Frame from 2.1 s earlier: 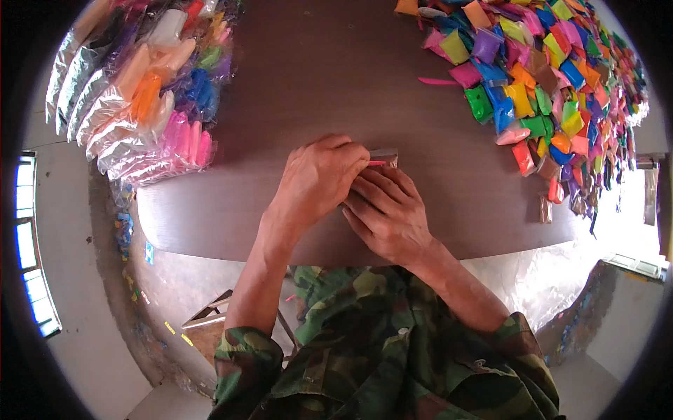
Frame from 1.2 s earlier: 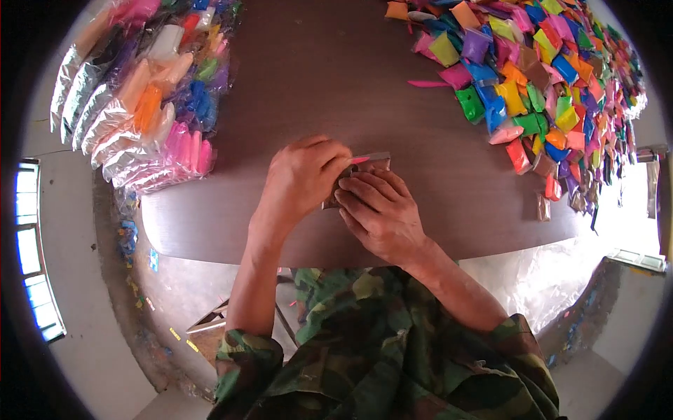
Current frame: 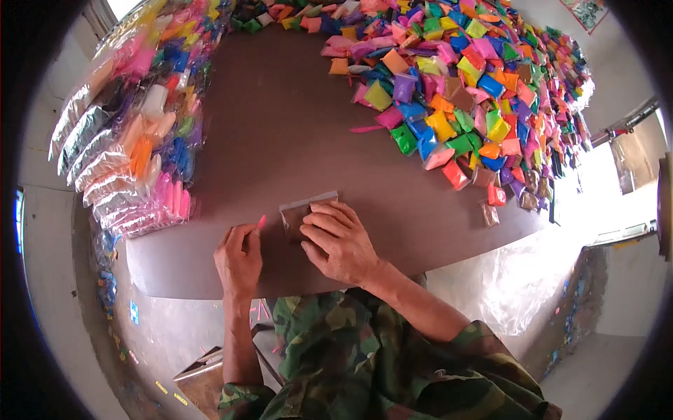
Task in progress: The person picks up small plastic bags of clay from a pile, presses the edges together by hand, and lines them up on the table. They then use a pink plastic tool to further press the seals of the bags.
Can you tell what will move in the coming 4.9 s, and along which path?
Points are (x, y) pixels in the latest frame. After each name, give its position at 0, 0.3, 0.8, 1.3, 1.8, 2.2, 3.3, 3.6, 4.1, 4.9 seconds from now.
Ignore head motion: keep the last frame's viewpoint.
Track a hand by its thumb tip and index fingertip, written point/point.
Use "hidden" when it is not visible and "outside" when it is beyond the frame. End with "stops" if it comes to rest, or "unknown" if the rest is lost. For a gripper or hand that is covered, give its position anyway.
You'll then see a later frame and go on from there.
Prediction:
pink plastic tool: (262, 223) (267, 153) (273, 113) stops
pale yellow clay bag: (377, 96) (377, 96) (368, 87) (333, 106) (334, 111) stops
purple clay bag: (404, 88) (404, 88) (379, 69) (315, 107) stops
blue clay bag: hidden hidden hidden hidden (385, 120) (410, 163) stops
salmon-pink clay bag: hidden hidden hidden hidden hidden hidden hidden (377, 37) (376, 44) (356, 95)
left hand: (254, 231)/(252, 229) (260, 158)/(258, 160) (267, 116)/(267, 118) stops
right hand: (308, 244)/(307, 231) (380, 168)/(386, 152) (387, 97)/(393, 65) (359, 117)/(355, 88) (381, 120)/(391, 100) (372, 86)/(400, 55) (366, 96)/(370, 89) (388, 52)/(393, 26) (379, 57)/(380, 32) (356, 95)/(351, 69)

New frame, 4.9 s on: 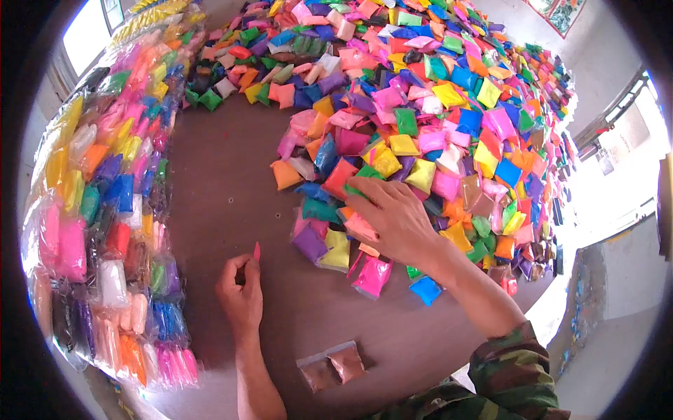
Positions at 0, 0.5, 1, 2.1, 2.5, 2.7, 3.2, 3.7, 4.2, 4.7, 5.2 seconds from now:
pink plastic tool: (257, 252) (257, 251) (257, 252) (257, 251) (257, 251) (258, 250) (258, 252) (258, 253) (257, 250) (260, 354) (281, 396)
reddish-brown clay bag: hidden hidden hidden (367, 126) (398, 211) (400, 313) (405, 350) (405, 348) (405, 349) (410, 355) (410, 355)
salmon-pink clay bag: (361, 227) (368, 253) (354, 268) stops
left hand: (251, 261)/(251, 261) (251, 260)/(250, 260) (252, 260)/(251, 259) (252, 261)/(252, 259) (252, 262)/(253, 260) (253, 261)/(253, 259) (254, 263)/(255, 258) (253, 262)/(254, 258) (252, 261)/(253, 256) (256, 366)/(253, 362) (281, 404)/(277, 401)
right hand: (361, 229)/(352, 198) (371, 273)/(362, 219) (376, 134)/(381, 131) (373, 127)/(378, 118) (408, 218)/(408, 200) (411, 311)/(410, 295) (411, 351)/(410, 334) (395, 381)/(402, 352) (399, 380)/(403, 352) (407, 392)/(406, 377) (363, 393)/(358, 377)

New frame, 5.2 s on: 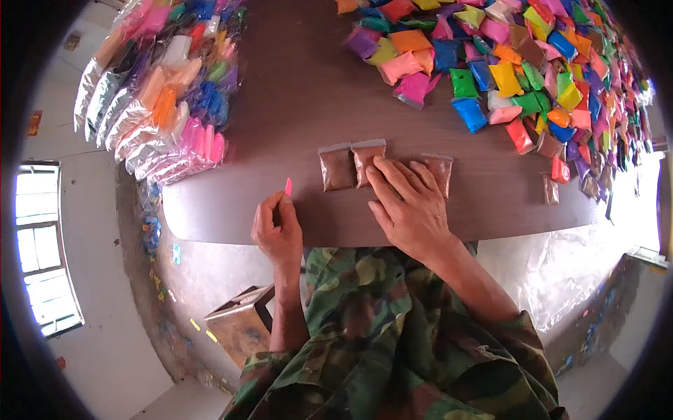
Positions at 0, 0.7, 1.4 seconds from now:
reddish-brown clay bag: (368, 161) (385, 159) (517, 178)
right hand: (375, 205)/(374, 170) (399, 177)/(402, 159) (531, 192)/(522, 189)

